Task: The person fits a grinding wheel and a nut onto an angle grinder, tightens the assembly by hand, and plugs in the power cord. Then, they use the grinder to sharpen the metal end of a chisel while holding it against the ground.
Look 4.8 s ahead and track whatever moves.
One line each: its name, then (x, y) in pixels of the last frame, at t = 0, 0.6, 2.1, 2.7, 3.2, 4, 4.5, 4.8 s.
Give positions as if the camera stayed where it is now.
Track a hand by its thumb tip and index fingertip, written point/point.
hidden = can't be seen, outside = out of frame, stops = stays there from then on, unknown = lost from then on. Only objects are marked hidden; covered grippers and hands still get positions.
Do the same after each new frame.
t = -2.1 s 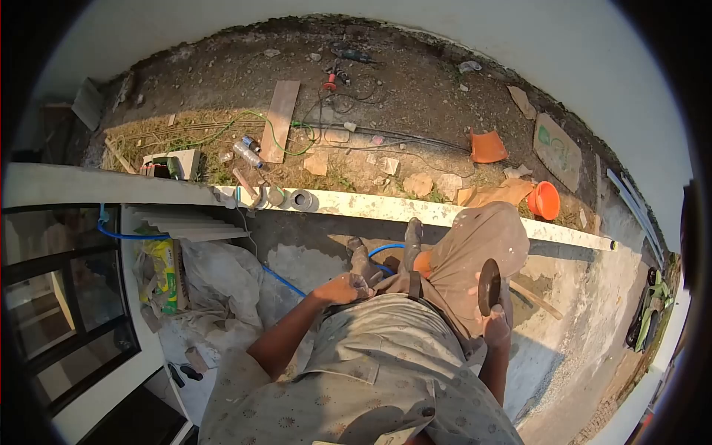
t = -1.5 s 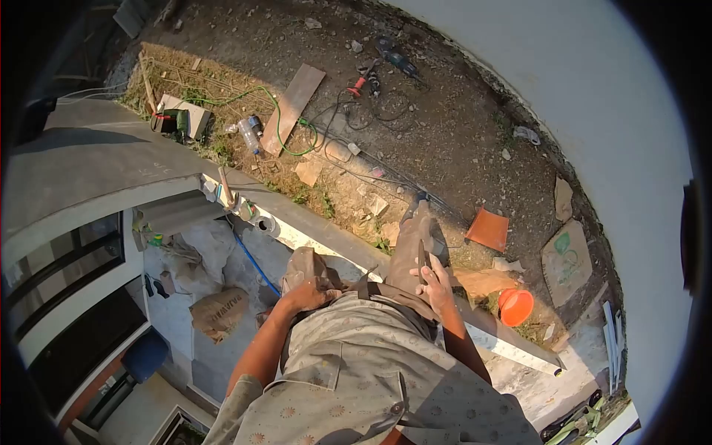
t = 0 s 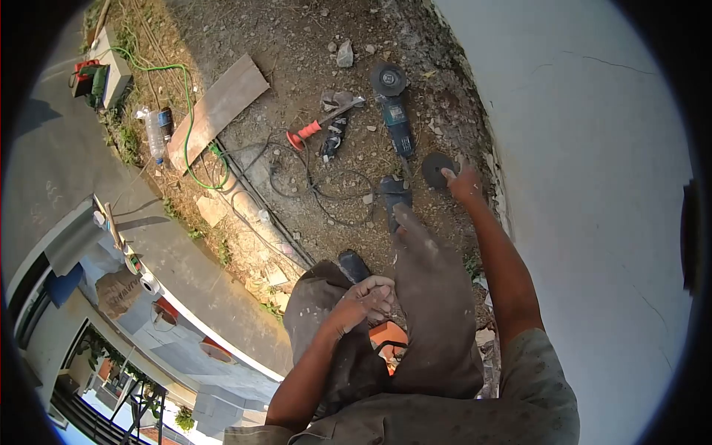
teal angle grinder: (396, 117) (402, 131) (412, 148) stops
worn gray mesh disc: (388, 79) (396, 97) (412, 116) (412, 112) (404, 117) (411, 115) stops
silver flange nut: (388, 78) (388, 78) hidden hidden hidden (414, 115) (415, 117) (415, 121)
left hand: (386, 288)/(392, 286) (396, 146)/(386, 135) (421, 136)/(410, 113) (416, 133)/(401, 111) (412, 138)/(405, 116) (415, 140)/(406, 121) stops
right hand: (444, 170)/(461, 156) (387, 107)/(409, 74) (399, 128)/(414, 87) (401, 104)/(425, 93) (397, 125)/(397, 101) (424, 121)/(419, 112) (418, 118)/(419, 110) (417, 120)/(414, 111)

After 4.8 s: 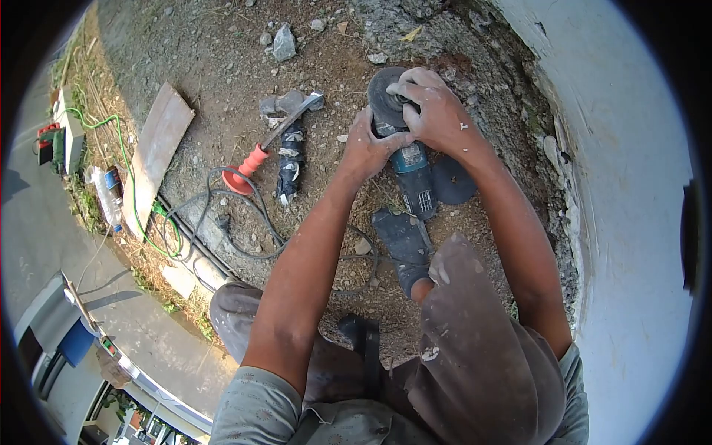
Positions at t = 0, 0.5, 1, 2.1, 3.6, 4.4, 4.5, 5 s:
black grinding wheel with orange back: (452, 180) (452, 180) (453, 196) (445, 174) (400, 102) (401, 101) (399, 101) (394, 101)
worn gray mesh disc: (394, 98) (400, 95) (406, 146) (408, 190) (471, 229) stops
silver flange nut: (399, 97) (456, 167) (450, 197) (450, 197) (450, 197) (441, 145) (424, 111) (398, 97)
left hand: (413, 138)/(393, 114) (385, 102)/(376, 97) (383, 152)/(393, 148) (377, 170)/(409, 170) (382, 101)/(382, 106) (390, 95)/(385, 97) stops
right hand: (407, 104)/(397, 89) (450, 175)/(445, 161) (458, 195)/(466, 166) (451, 165)/(459, 134) (409, 99)/(411, 94) (442, 146)/(441, 135) (426, 105)/(423, 99) (402, 102)/(395, 87)

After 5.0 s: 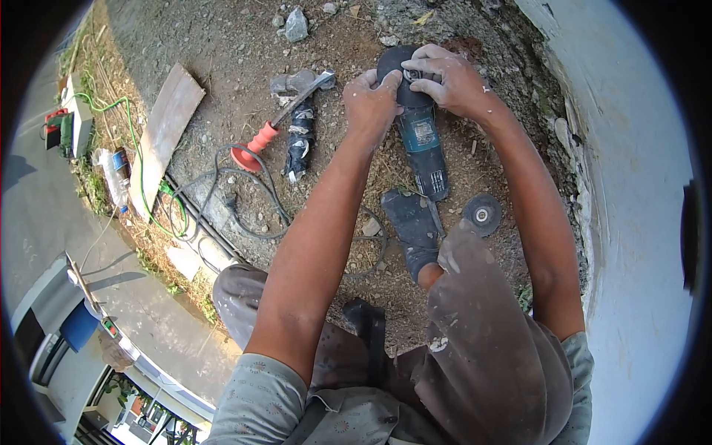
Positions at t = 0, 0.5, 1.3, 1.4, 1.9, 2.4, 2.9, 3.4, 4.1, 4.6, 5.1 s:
left hand: (398, 73)/(399, 76) (399, 73)/(399, 77) (398, 72)/(399, 76) (397, 73)/(398, 77) (397, 74)/(397, 77) (393, 72)/(397, 78) (417, 119)/(400, 96) (412, 113)/(399, 91) (407, 115)/(400, 92) (396, 83)/(391, 85) (397, 79)/(392, 80)
right hand: (415, 80)/(408, 66) (416, 84)/(424, 67) (448, 87)/(427, 75) (449, 92)/(427, 75) (412, 79)/(416, 55) (409, 81)/(415, 65) (414, 105)/(379, 48) (388, 83)/(403, 45) (395, 57)/(392, 48) (398, 55)/(396, 48) (407, 55)/(402, 48)

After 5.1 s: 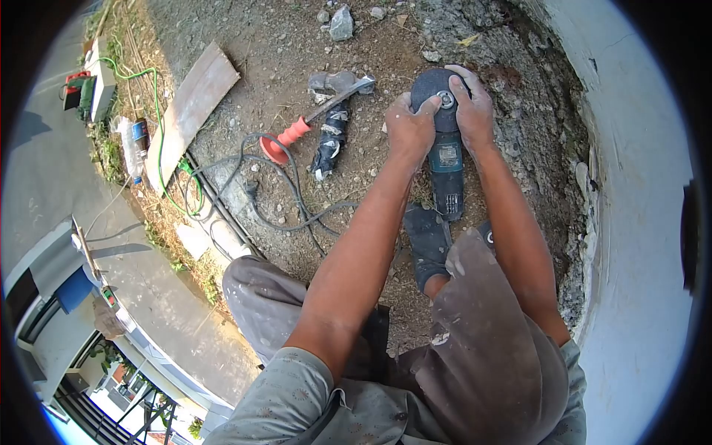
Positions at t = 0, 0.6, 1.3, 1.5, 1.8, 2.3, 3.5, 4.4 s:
black power plug with cord: (250, 189) (250, 189) (250, 189) (250, 189) (250, 189) (250, 189) (311, 193) (281, 204)
white extension socket: hidden hidden hidden hidden hidden hidden (244, 234) (268, 198)
left hand: (437, 99)/(431, 97) (434, 98)/(427, 97) (443, 98)/(434, 96) (451, 95)/(441, 92) (420, 132)/(406, 118) (243, 196)/(236, 195) (218, 230)/(228, 226) (244, 187)/(256, 187)
right hand: (450, 77)/(446, 68) (423, 72)/(430, 77) (452, 70)/(450, 79) (458, 72)/(456, 82) (449, 134)/(478, 115) (436, 175)/(472, 142) (291, 217)/(289, 197) (278, 223)/(279, 212)

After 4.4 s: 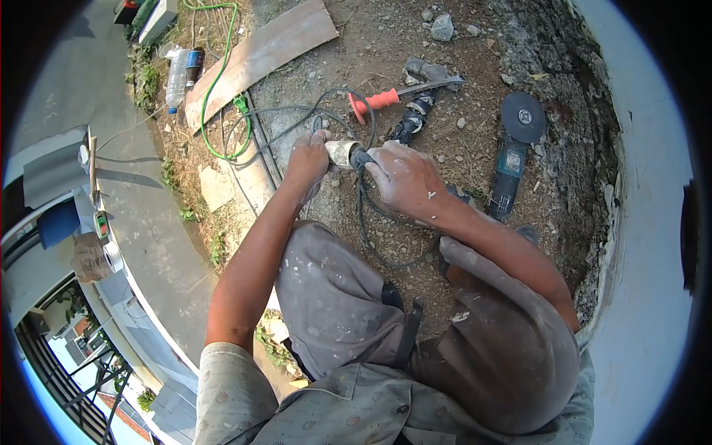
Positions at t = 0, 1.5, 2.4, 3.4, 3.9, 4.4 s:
black grinding wheel with orange back: (523, 117) (523, 117) (512, 68) (518, 78) (509, 75) (512, 81)
teal angle grinder: (511, 161) (511, 161) (520, 127) (509, 137) stops
silver flange nut: (525, 116) (525, 116) (510, 65) (518, 75) (508, 72) (513, 79)
black power plug with cord: (359, 159) (359, 159) (284, 144) stops
white extension socket: (340, 152) (341, 150) (284, 162) stops
left hand: (323, 132)/(332, 138) (319, 120)/(321, 126) (533, 204)/(517, 161) (499, 204)/(484, 162) (495, 195)/(480, 166) (500, 198)/(482, 172)
right hand: (370, 170)/(373, 159) (383, 174)/(394, 162) (531, 131)/(517, 120) (513, 123)/(496, 126) (506, 118)/(488, 122) (513, 123)/(492, 125)

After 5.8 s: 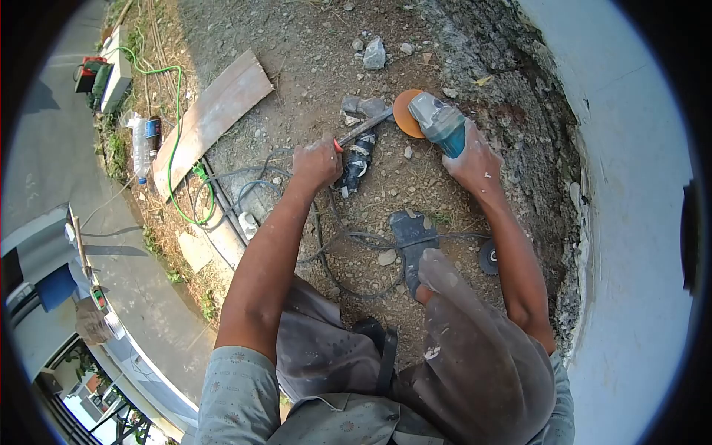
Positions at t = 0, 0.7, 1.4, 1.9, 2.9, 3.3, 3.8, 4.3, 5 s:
right hand: (451, 156)/(469, 119) (447, 153)/(463, 119) (453, 158)/(471, 124) (447, 157)/(464, 122) (445, 152)/(461, 115) (446, 149)/(461, 116) (443, 143)/(460, 108) (452, 155)/(475, 119) (442, 149)/(461, 108)

